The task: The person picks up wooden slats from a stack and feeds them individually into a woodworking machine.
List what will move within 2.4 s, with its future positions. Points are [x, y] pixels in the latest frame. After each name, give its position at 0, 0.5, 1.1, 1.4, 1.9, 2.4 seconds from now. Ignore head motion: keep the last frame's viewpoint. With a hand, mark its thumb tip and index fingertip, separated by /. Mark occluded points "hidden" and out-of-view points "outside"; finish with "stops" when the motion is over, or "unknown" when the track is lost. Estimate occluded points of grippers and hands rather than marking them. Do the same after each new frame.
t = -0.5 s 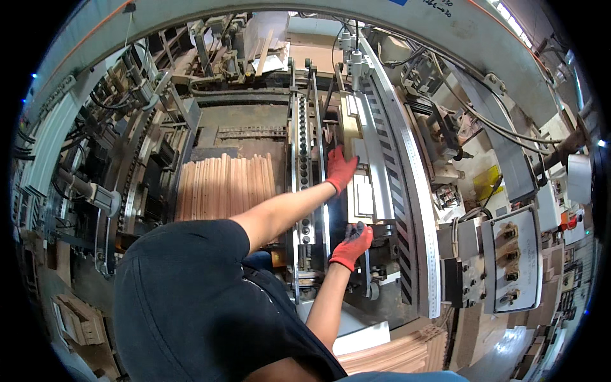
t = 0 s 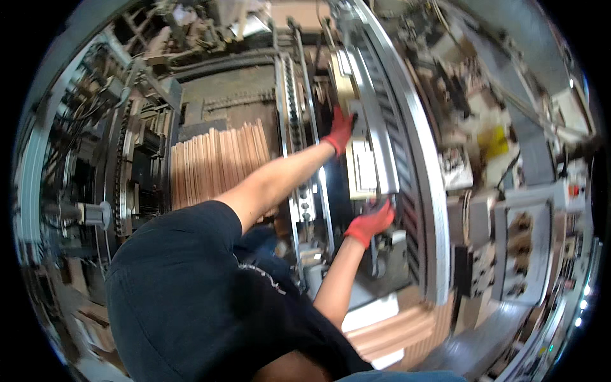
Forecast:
left hand: [353, 113]/[338, 105] [354, 112]/[339, 100] [367, 108]/[341, 98] [365, 108]/[343, 98] [364, 97]/[346, 91] [350, 102]/[343, 91]
right hand: [389, 200]/[387, 196] [388, 195]/[385, 192] [385, 202]/[386, 199] [386, 200]/[389, 196] [378, 199]/[380, 202] [394, 188]/[392, 195]

